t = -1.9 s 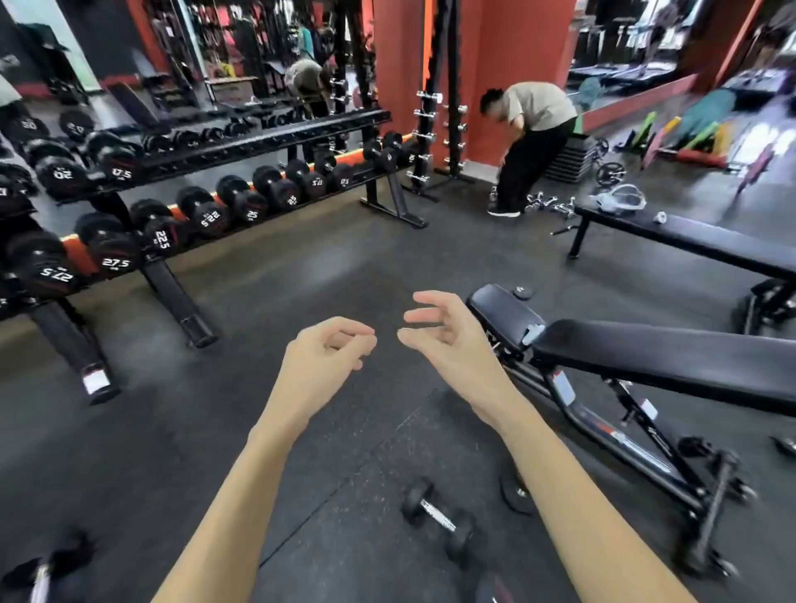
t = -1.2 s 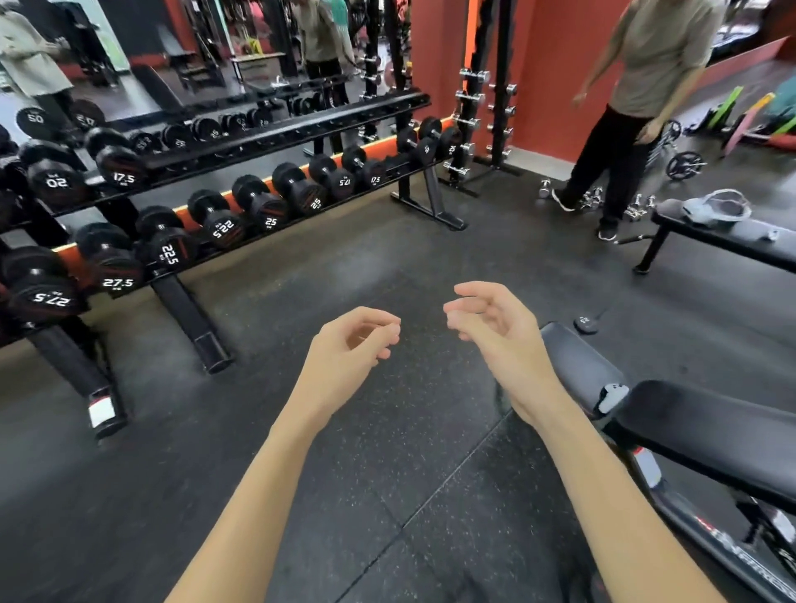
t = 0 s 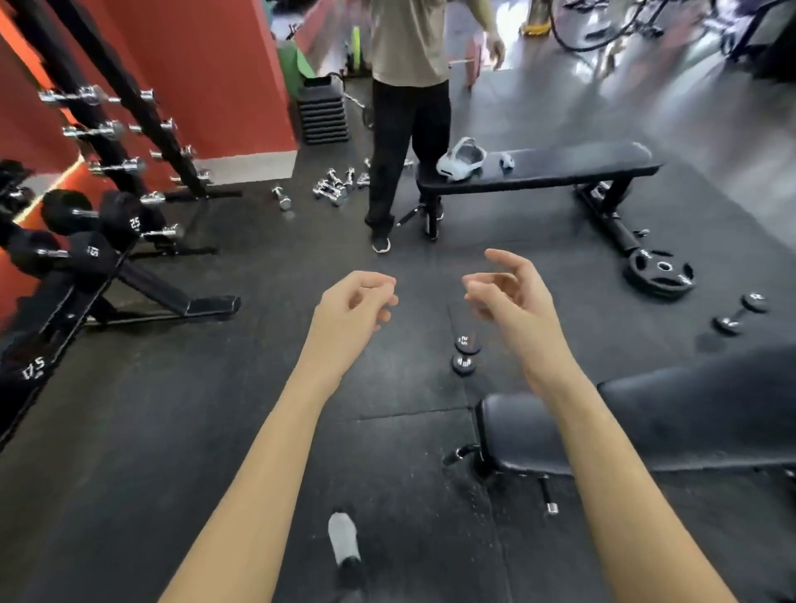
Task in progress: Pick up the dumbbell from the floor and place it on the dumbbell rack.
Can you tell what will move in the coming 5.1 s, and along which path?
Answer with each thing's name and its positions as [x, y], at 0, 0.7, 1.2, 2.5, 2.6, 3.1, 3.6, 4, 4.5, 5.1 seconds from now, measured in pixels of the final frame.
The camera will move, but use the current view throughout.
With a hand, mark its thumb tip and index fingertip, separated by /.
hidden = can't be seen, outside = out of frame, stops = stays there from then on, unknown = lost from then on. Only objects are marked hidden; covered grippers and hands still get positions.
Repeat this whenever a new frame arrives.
small black dumbbell with chrome handle: [465, 354] [465, 354] [465, 354] [480, 352] [480, 358] [486, 390] [480, 366] [494, 306] [502, 154] outside
left hand: [385, 287]/[395, 286] [459, 199]/[462, 205] [494, 215]/[498, 217] [481, 335]/[481, 339] [483, 342]/[481, 345] [479, 370]/[482, 365] [472, 348]/[476, 346] [482, 293]/[487, 288] [487, 157]/[490, 147] outside
right hand: [470, 282]/[483, 251] [503, 212]/[517, 201] [505, 218]/[513, 218] [483, 342]/[503, 352] [491, 348]/[508, 359] [492, 395]/[506, 403] [480, 375]/[487, 374] [499, 318]/[505, 316] [517, 172]/[519, 168] outside

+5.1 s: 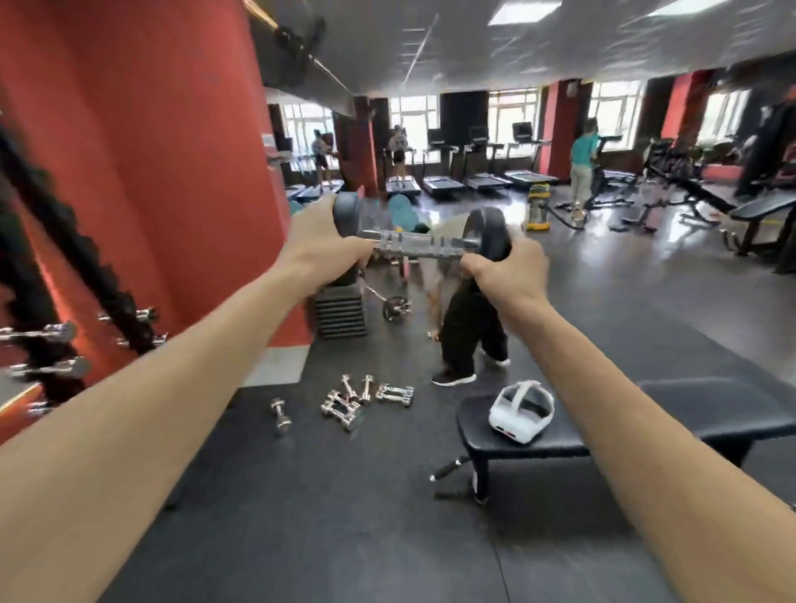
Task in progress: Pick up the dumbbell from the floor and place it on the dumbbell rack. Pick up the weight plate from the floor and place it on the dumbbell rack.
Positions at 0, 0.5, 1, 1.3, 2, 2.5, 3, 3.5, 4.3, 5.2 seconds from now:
small black dumbbell with chrome handle: [418, 244] outside outside outside outside outside outside outside hidden hidden
left hand: [368, 245]/[358, 215] outside outside outside outside outside outside outside outside unknown
right hand: [460, 262]/[470, 254] outside outside outside outside outside outside outside outside unknown

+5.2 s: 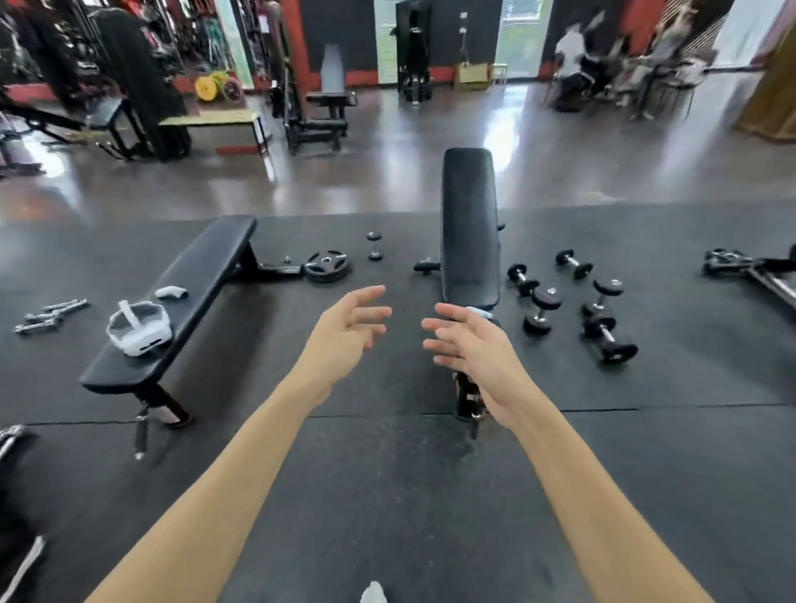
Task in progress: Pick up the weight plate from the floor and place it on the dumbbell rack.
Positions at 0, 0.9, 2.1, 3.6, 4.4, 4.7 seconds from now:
small black dumbbell with chrome handle: [374, 246] [374, 246] [374, 246] [377, 225] [323, 123] [284, 103]
left hand: [368, 330]/[386, 294] [374, 172]/[380, 164] [369, 159]/[371, 157] [376, 206]/[375, 215] [327, 108]/[323, 111] [289, 84]/[286, 88]
right hand: [440, 332]/[435, 310] [403, 161]/[399, 153] [381, 153]/[380, 151] [377, 208]/[376, 212] [321, 99]/[325, 109] [284, 74]/[286, 86]

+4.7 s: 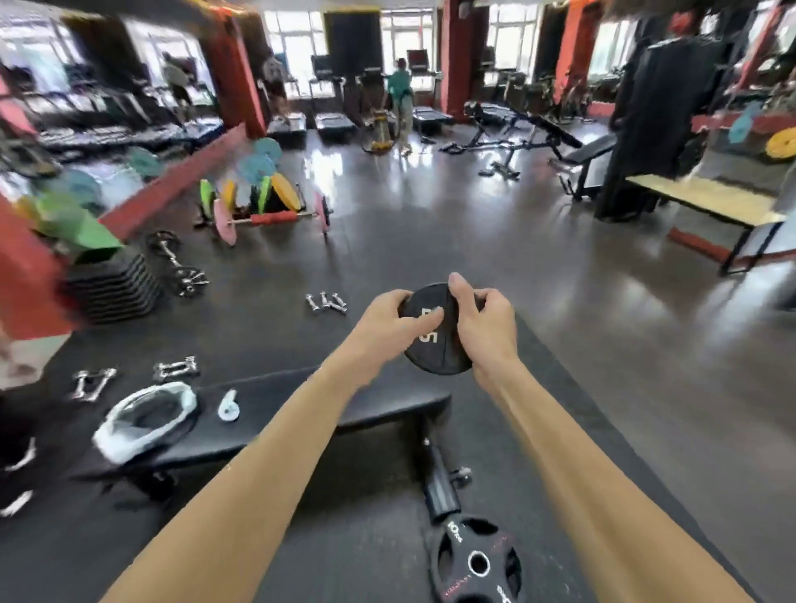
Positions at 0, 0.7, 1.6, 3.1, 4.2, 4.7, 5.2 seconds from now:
small black dumbbell with chrome handle: [439, 328] outside hidden hidden hidden hidden hidden
left hand: [437, 312]/[430, 315] outside unknown
right hand: [453, 274]/[454, 302] outside unknown

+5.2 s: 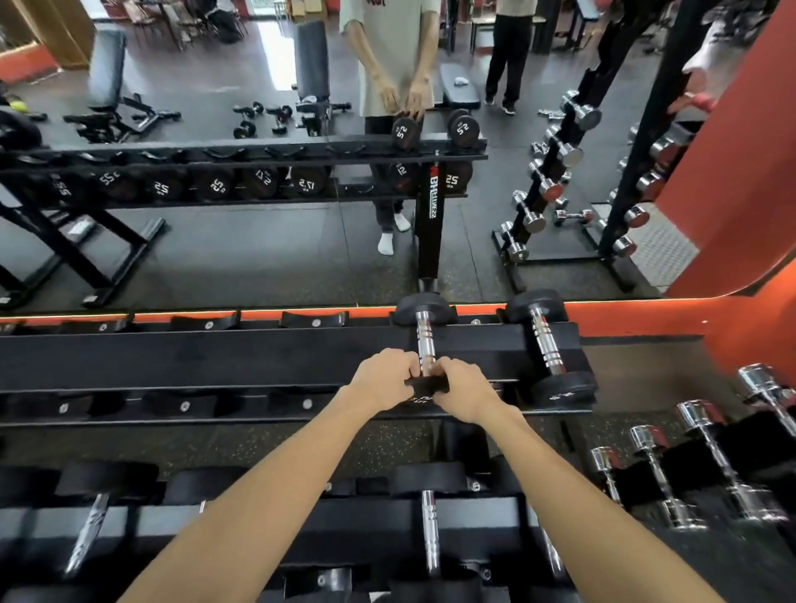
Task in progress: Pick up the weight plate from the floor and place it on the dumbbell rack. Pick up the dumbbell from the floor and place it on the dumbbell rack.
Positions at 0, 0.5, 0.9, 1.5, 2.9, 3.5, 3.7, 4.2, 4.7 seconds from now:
small black dumbbell with chrome handle: [425, 344] [427, 328] stops
left hand: [408, 386]/[413, 374] [198, 447]/[199, 427] unknown
right hand: [437, 398]/[433, 378] [217, 438]/[201, 411] outside unknown

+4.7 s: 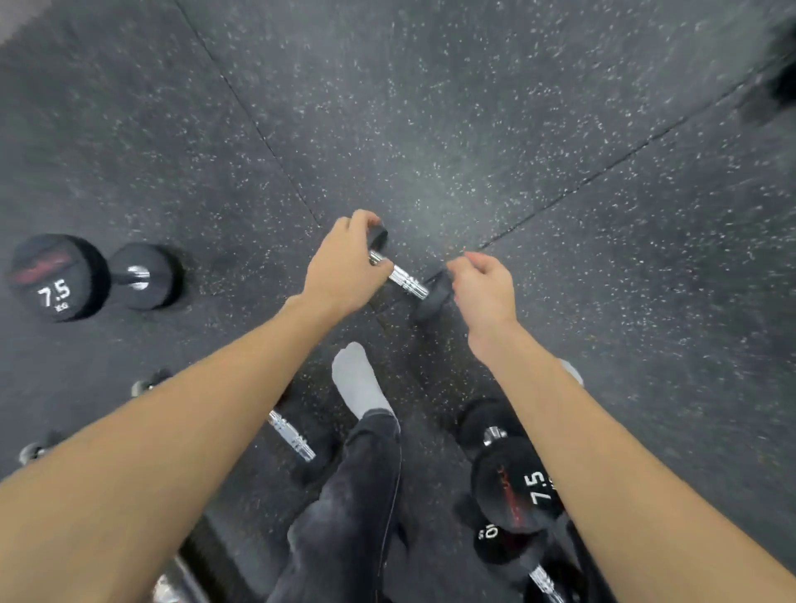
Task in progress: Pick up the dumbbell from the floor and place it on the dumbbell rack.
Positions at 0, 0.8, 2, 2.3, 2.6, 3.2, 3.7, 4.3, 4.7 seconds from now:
left hand: [387, 262]/[375, 226] [369, 277]/[366, 260] unknown
right hand: [452, 266]/[463, 256] [422, 303]/[432, 300] unknown

